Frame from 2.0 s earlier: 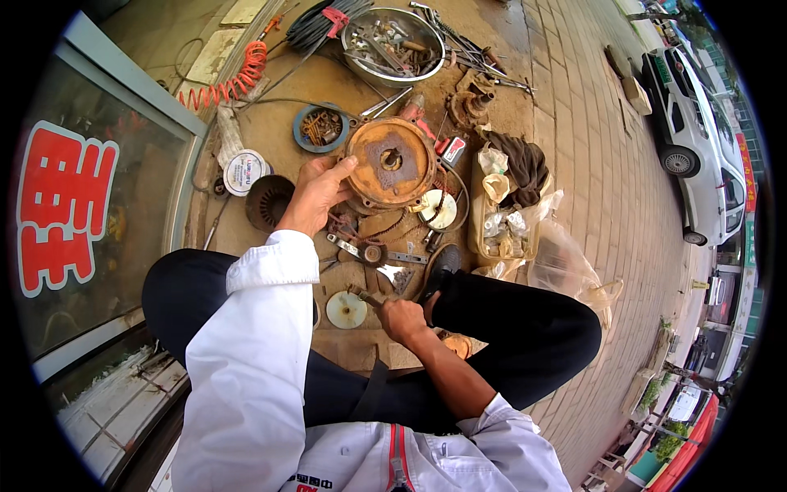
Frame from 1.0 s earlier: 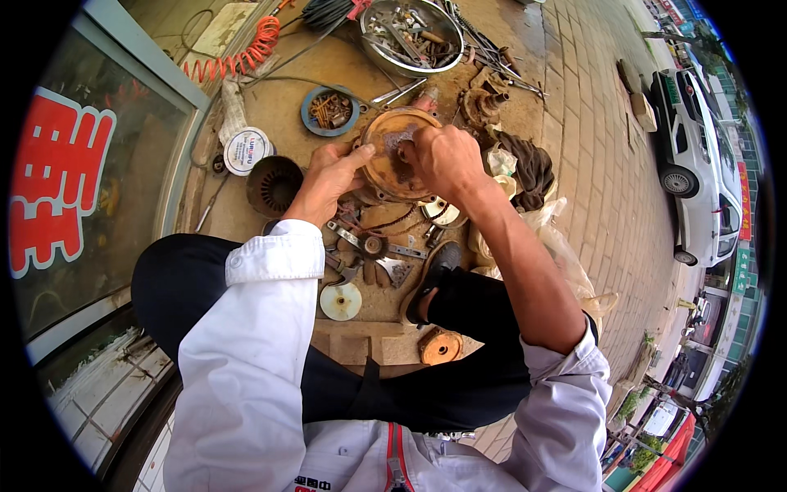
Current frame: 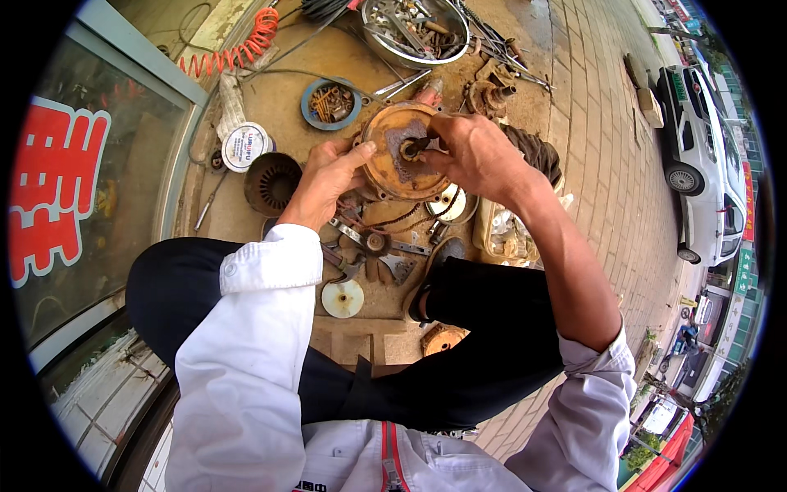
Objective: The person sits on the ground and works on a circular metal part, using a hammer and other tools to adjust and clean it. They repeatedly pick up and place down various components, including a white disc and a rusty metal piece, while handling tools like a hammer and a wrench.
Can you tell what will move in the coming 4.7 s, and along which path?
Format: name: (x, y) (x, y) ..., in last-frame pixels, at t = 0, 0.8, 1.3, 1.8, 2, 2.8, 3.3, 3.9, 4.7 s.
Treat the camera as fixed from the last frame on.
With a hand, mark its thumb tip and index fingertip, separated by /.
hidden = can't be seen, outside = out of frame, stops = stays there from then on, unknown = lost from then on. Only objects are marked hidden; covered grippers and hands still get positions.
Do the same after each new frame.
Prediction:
claw hammer: (336, 260) (336, 260) (336, 260) (336, 260) (336, 260) (336, 260) (329, 261) (496, 305) (488, 272)
rusty pump body with shaft: (401, 203) (401, 203) (401, 203) (401, 203) hidden hidden hidden (410, 189) (414, 178)
left hand: (374, 141)/(379, 147) (374, 142)/(379, 146) (373, 143)/(377, 146) (375, 206)/(357, 112) (372, 197)/(355, 112) (373, 195)/(359, 111) (368, 197)/(353, 114) (375, 190)/(391, 90) (389, 193)/(438, 107)
right hand: (435, 153)/(443, 142) (412, 147)/(432, 149) (432, 162)/(433, 138) (423, 204)/(451, 126) (421, 196)/(442, 124) (362, 281)/(365, 262) (325, 247)/(324, 253) (426, 277)/(430, 269) (402, 241)/(400, 250)

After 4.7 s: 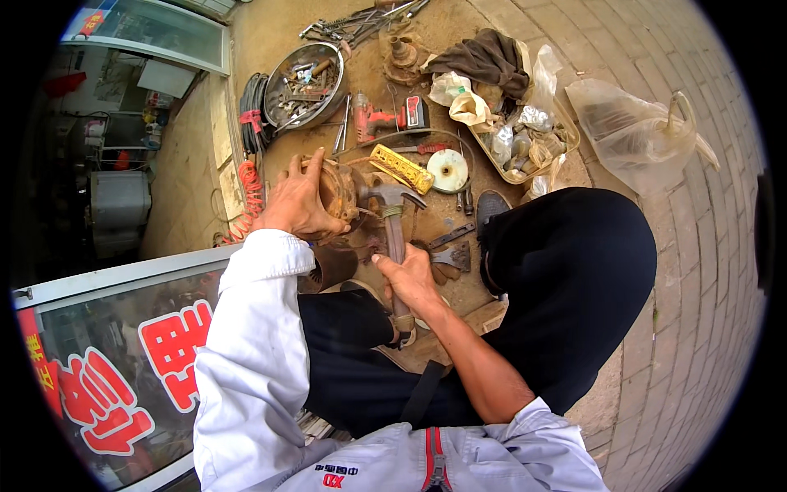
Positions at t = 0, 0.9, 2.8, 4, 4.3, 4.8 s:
rusty round pump cover: (334, 194) (337, 192) (397, 293) (442, 306) (428, 296) (427, 301)
claw hammer: (396, 246) (432, 227) (456, 234) (465, 230) (461, 230) (449, 242)
rusty pump body with shaft: (366, 197) (377, 195) (366, 213) stops
left hand: (338, 230)/(317, 147) (336, 226)/(318, 150) (422, 323)/(410, 262) (473, 320)/(453, 276) (463, 313)/(433, 270) (404, 273)/(405, 277)
right hand: (378, 253)/(388, 259) (394, 244)/(400, 244) (447, 245)/(460, 247) (455, 249)/(474, 245) (451, 254)/(469, 253) (424, 193)/(440, 184)

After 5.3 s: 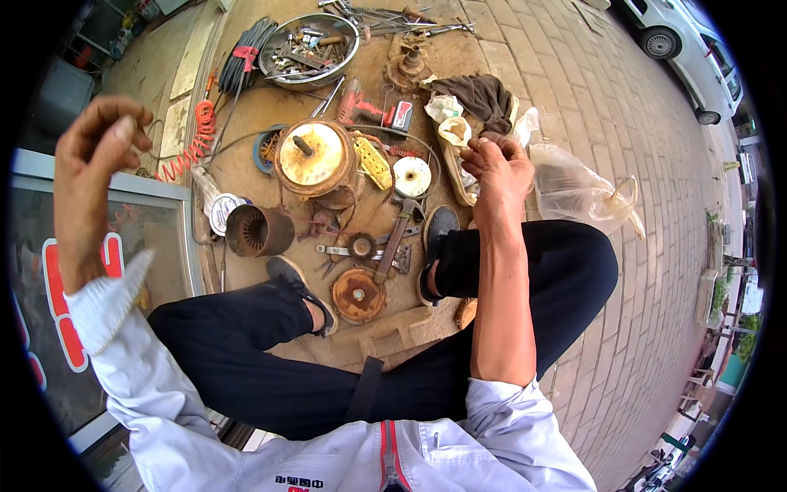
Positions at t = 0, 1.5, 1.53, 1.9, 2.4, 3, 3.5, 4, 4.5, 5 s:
long screwdriver with worn handle: (225, 263) (225, 263) (225, 263) (225, 263) (229, 267) (210, 240) (177, 180) (228, 201) stops
long black-handled screwdriver: hidden (448, 184) (447, 184) (384, 224) (408, 236) (415, 233) (406, 120) (388, 158) stops
left hand: (129, 121)/(141, 116) (186, 164)/(177, 151) (184, 164)/(174, 152) (51, 262)/(51, 252) (233, 281)/(226, 277) (229, 310)/(227, 311) (166, 212)/(161, 215) (216, 215)/(211, 216) (224, 211)/(219, 211) (229, 202)/(217, 208)
right hand: (480, 140)/(479, 138) (463, 186)/(472, 183) (463, 187)/(472, 183) (416, 228)/(426, 223) (424, 243)/(430, 241) (430, 237)/(438, 234) (448, 149)/(465, 146) (428, 175)/(445, 167) (430, 179)/(445, 171) (424, 175)/(438, 170)

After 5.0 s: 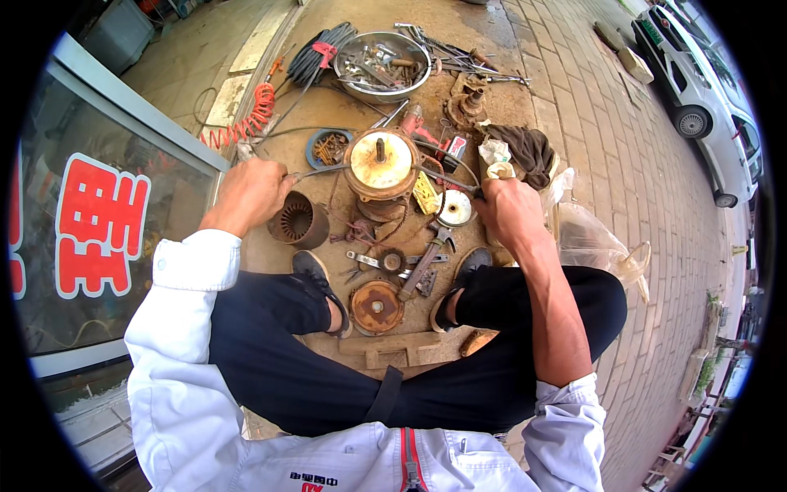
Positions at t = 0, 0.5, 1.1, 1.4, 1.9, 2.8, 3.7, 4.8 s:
long screwdriver with worn handle: (305, 175) (311, 184) (318, 186) (323, 194) (323, 193) (329, 182) (362, 298) (362, 298)
long black-handled screwdriver: (459, 183) (449, 184) (441, 189) (444, 191) (438, 189) (440, 245) (443, 270) (443, 270)
left hand: (291, 180)/(276, 182) (303, 196)/(283, 207) (315, 198)/(298, 210) (323, 200)/(304, 216) (325, 198)/(310, 212) (334, 202)/(331, 218) (363, 111)/(342, 135) (390, 132)/(390, 150)
right hand: (478, 204)/(490, 202) (462, 198)/(485, 207) (451, 205)/(469, 215) (456, 207)/(475, 219) (444, 200)/(465, 210) (427, 257)/(434, 265) (393, 133)/(409, 150) (379, 151)/(388, 147)

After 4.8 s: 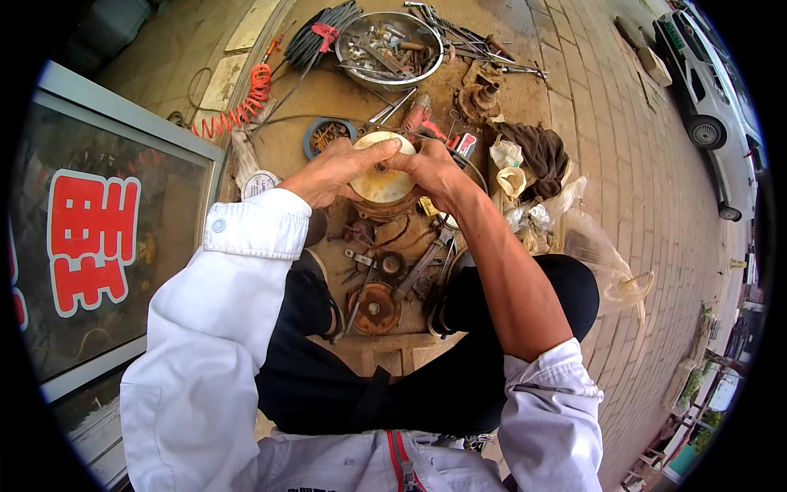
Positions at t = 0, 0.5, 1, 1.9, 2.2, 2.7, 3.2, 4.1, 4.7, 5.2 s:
rust-stained white impeller disc: (382, 169) (384, 165) (388, 109) (551, 113) (552, 118) (542, 117) (537, 114) (535, 114) (537, 119) (534, 121)
small metal washer: hidden hidden (384, 175) (387, 171) (384, 171) (385, 171) (379, 168) (378, 168) (378, 168) (372, 163)
left hand: (396, 144)/(395, 157) (397, 147)/(398, 155) (392, 83)/(391, 89) (381, 178)/(364, 172) (376, 173)/(360, 169) (375, 174)/(367, 170) (372, 171)/(363, 168) (322, 151)/(326, 161) (370, 171)/(355, 157) (381, 172)/(370, 160)
right hand: (382, 160)/(392, 150) (386, 157)/(389, 147) (384, 109)/(393, 97) (577, 133)/(578, 114) (582, 142)/(581, 126) (573, 139)/(571, 127) (569, 135)/(566, 121) (570, 136)/(567, 123) (570, 140)/(572, 127) (567, 143)/(565, 123)

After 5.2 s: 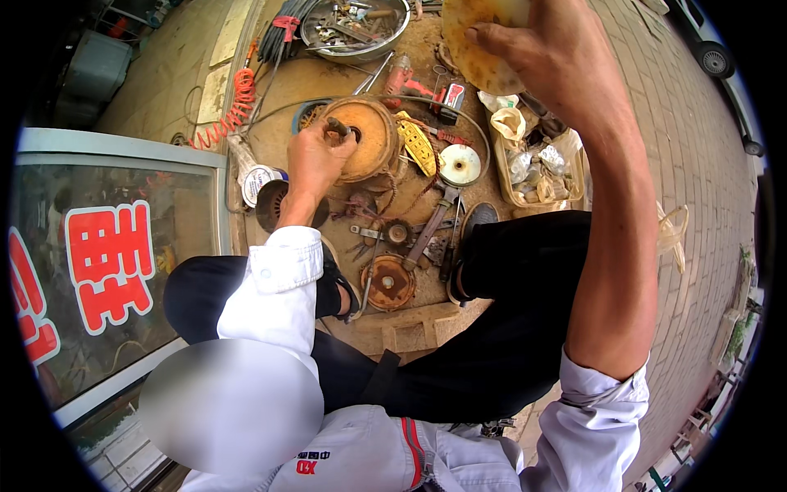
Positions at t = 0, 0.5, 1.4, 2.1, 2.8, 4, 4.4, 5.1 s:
rust-stained white impeller disc: (487, 38) (504, 47) (510, 50) (339, 106) (348, 132) (353, 137) (352, 139) (358, 144)
small metal washer: (343, 132) (265, 137) (298, 125) (306, 122) (313, 120) stops
left hand: (354, 138)/(342, 129) (268, 132)/(264, 133) (294, 122)/(288, 130) (294, 96)/(302, 122) (313, 132)/(312, 150) (320, 139)/(309, 154) (307, 102)/(298, 135) (341, 123)/(319, 114)
right hand: (503, 36)/(499, 18) (522, 38)/(523, 16) (501, 47)/(520, 34) (337, 94)/(342, 92) (367, 124)/(374, 116) (371, 129)/(384, 135) (377, 82)/(403, 100) (375, 105)/(387, 93)

